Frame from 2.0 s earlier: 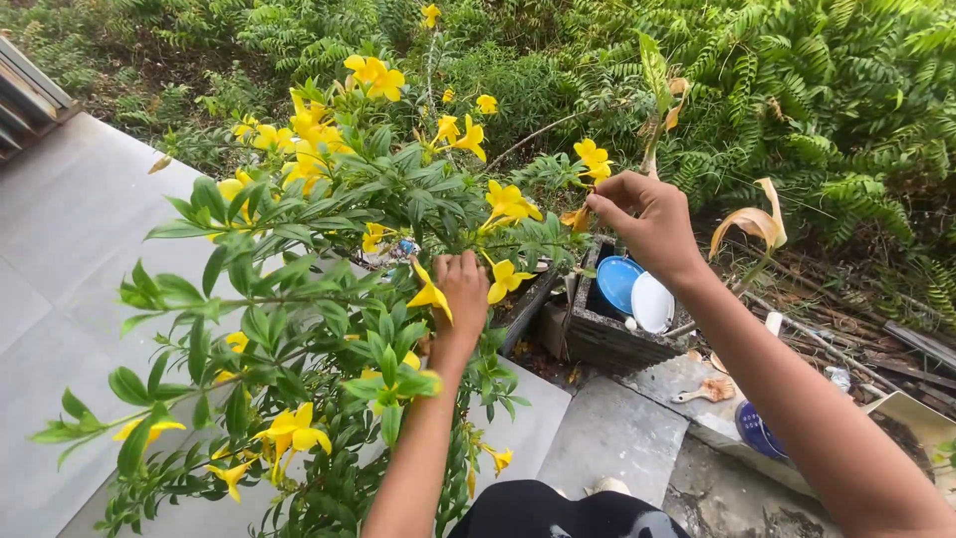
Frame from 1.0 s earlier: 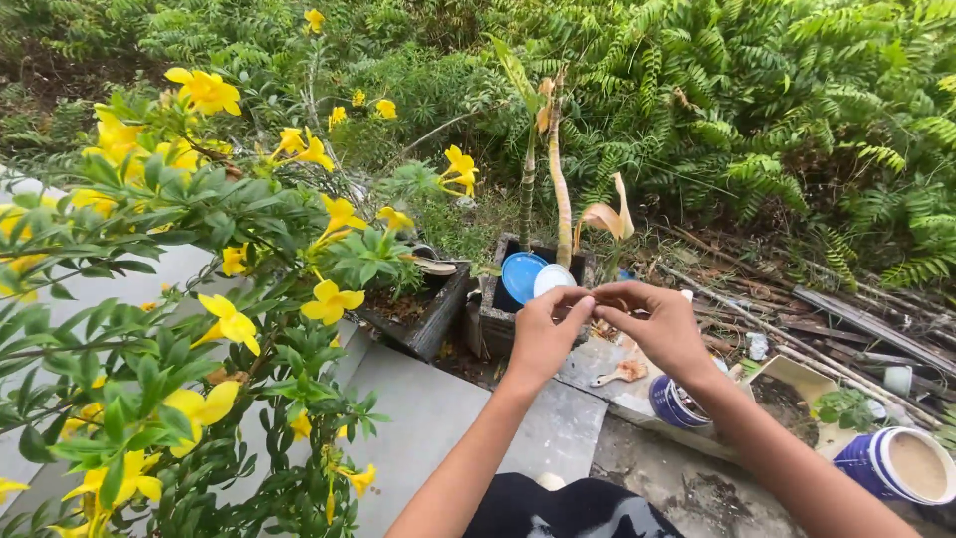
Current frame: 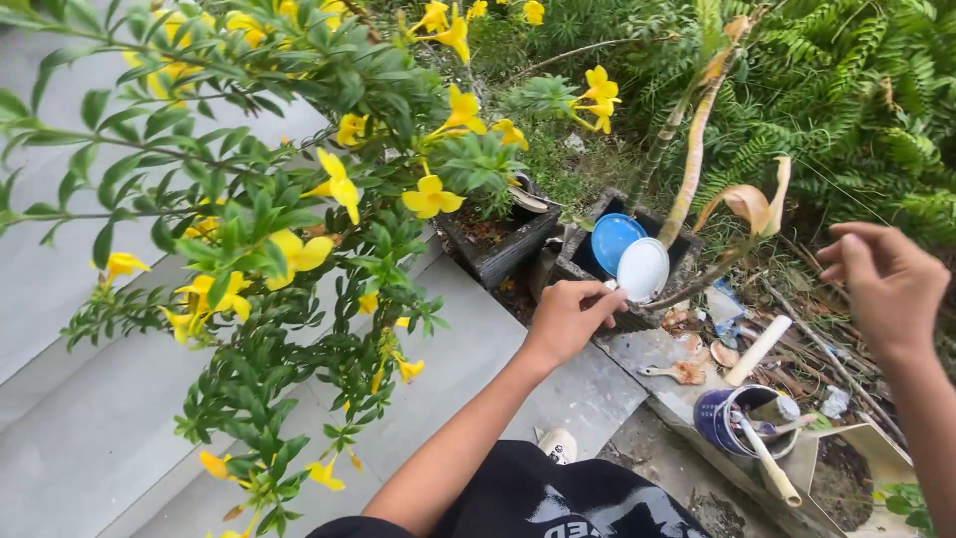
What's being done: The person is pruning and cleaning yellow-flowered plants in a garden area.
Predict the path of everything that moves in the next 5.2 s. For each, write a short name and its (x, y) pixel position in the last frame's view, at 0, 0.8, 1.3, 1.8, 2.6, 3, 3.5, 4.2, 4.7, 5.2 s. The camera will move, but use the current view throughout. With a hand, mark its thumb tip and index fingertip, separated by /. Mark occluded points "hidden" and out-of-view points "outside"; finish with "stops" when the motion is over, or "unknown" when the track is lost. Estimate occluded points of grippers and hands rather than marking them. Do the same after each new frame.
shriveled brown flower: hidden hidden hidden hidden hidden hidden hidden (377, 327) (626, 406) hidden
left hand: (623, 297)/(620, 306) (350, 275)/(360, 265) (332, 288)/(345, 281) (376, 274)/(383, 261) (393, 271)/(400, 264) (419, 280)/(422, 262) (420, 272)/(422, 235) (446, 298)/(448, 260) (517, 351)/(509, 298) (504, 364)/(511, 335)
right hand: (851, 238)/(835, 235) (399, 212)/(398, 218) (427, 223)/(423, 228) (436, 246)/(441, 247) (398, 246)/(396, 242) (440, 270)/(430, 265) (459, 273)/(456, 294) (485, 327)/(486, 333) (667, 408)/(676, 409) (795, 251)/(788, 246)

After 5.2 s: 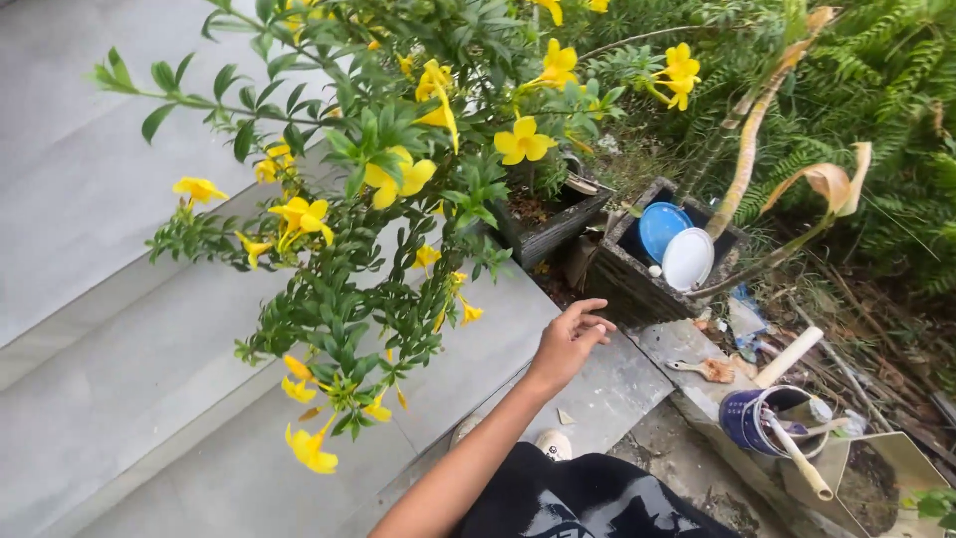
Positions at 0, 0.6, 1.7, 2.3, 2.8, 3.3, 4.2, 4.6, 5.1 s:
small dark dried plant bit: hidden hidden (535, 295) (570, 307) (619, 320) hidden hidden hidden hidden
left hand: (598, 328)/(602, 300) (455, 294)/(457, 283) (480, 271)/(479, 261) (527, 268)/(528, 262) (601, 298)/(592, 302) (469, 267)/(441, 256) (461, 273)/(468, 269) (473, 270)/(472, 264) (323, 285)/(339, 270)
right hand: (905, 226)/(894, 221) (514, 283)/(521, 277) (546, 297)/(541, 301) (589, 310)/(574, 301) (625, 319)/(625, 333) (846, 197)/(830, 200) (475, 267)/(465, 265) (485, 270)/(483, 265) unknown

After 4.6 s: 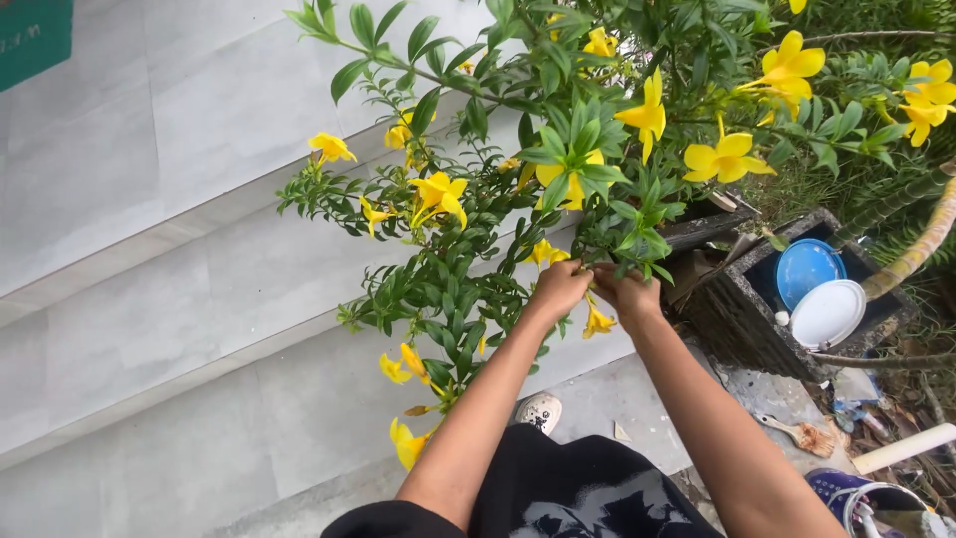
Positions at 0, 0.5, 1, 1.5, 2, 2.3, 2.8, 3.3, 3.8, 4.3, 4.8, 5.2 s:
left hand: (588, 272)/(587, 263) (427, 283)/(445, 264) (349, 310)/(367, 298) (417, 269)/(397, 243) (419, 272)/(420, 272) (410, 275)/(414, 274) (360, 263)/(358, 251) (416, 302)/(420, 290) (443, 295)/(450, 284) (514, 328)/(519, 306) (475, 329)/(474, 335) (287, 330)/(288, 322)

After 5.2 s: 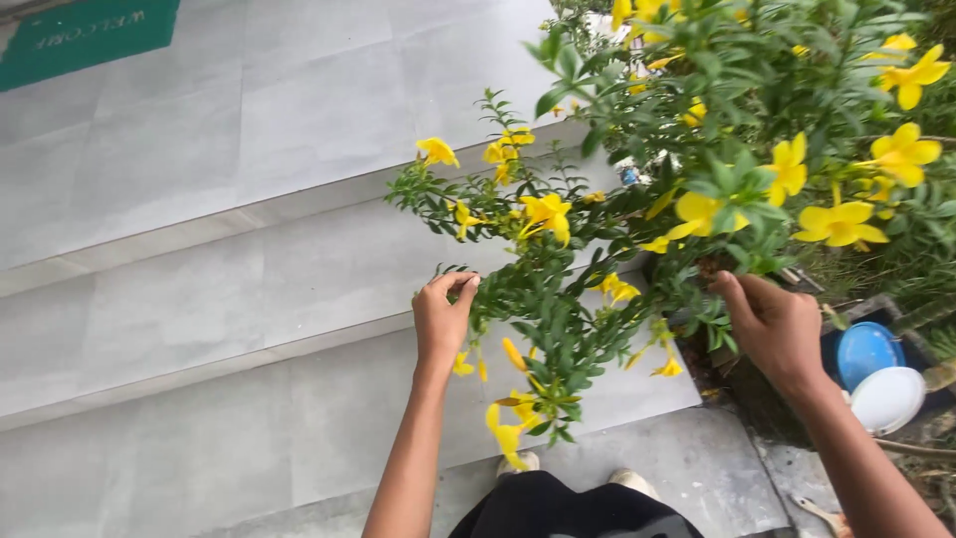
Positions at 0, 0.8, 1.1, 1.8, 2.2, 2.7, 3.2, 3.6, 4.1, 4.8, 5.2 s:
left hand: (476, 284)/(473, 279) (377, 261)/(382, 271) (385, 224)/(384, 228) (517, 334)/(518, 315) (541, 358)/(548, 350) (545, 378)/(547, 373) (532, 367)/(535, 369) (516, 346)/(519, 347) (515, 368)/(527, 361) (540, 291)/(547, 287) (538, 276)/(554, 266)
right hand: (722, 284)/(721, 295) (538, 258)/(553, 277) (468, 200)/(465, 196) (553, 339)/(557, 333) (557, 363)/(566, 359) (555, 369)/(565, 366) (549, 364)/(559, 362) (538, 346)/(542, 346) (534, 313)/(541, 314) (570, 264)/(575, 261) (597, 251)/(596, 248)

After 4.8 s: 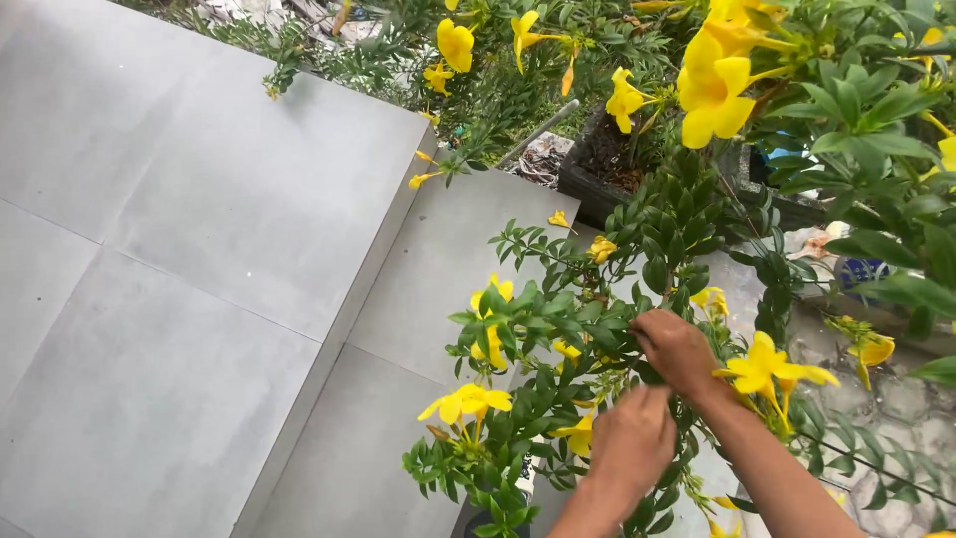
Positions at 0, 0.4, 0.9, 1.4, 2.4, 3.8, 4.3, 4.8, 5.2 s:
crumpled wilted yellow blossoms: (602, 248) (602, 248) (602, 248) (602, 248) (602, 248) (845, 390) outside outside (546, 363)
left hand: (660, 420)/(658, 404) (577, 363)/(581, 334) (593, 371)/(602, 337) (596, 378)/(599, 342) (608, 327)/(579, 311) (544, 367)/(555, 335) outside outside (122, 490)/(262, 361)
right hand: (634, 336)/(635, 326) (649, 292)/(639, 286) (607, 303)/(606, 292) (627, 248)/(632, 274) (606, 282)/(602, 299) (873, 412)/(853, 375) outside outside (584, 327)/(531, 336)

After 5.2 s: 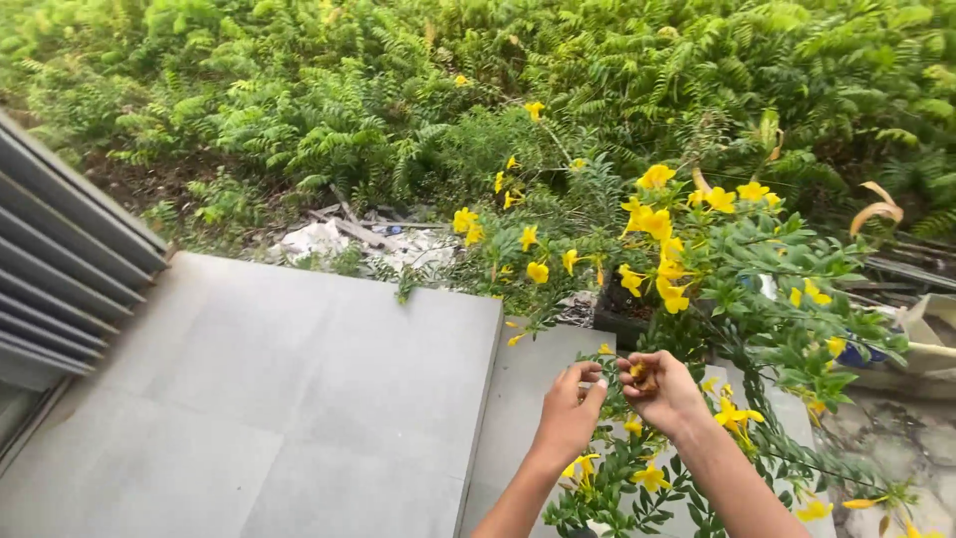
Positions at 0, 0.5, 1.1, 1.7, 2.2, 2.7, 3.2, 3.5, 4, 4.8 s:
crumpled wilted yellow blossoms: (639, 374) (561, 256) (535, 219) (546, 125) hidden hidden hidden hidden hidden hidden
small dried brown flower: hidden hidden hidden hidden hidden hidden hidden (653, 198) (621, 149) hidden
left hand: (600, 381)/(596, 370) (556, 257)/(588, 258) (535, 207)/(539, 215) (535, 131)/(539, 137) (574, 183)/(574, 192) (617, 202)/(619, 198) (621, 205)/(624, 200) (645, 200)/(650, 191) (615, 150)/(613, 151) (590, 186)/(588, 158)
right hand: (646, 356)/(636, 362) (559, 255)/(560, 246) (568, 245)/(579, 234) (590, 250)/(596, 249) (650, 220)/(654, 221) (639, 232)/(647, 233) (638, 236)/(641, 238) (655, 205)/(658, 206) (651, 229)/(654, 229) (620, 236)/(625, 233)

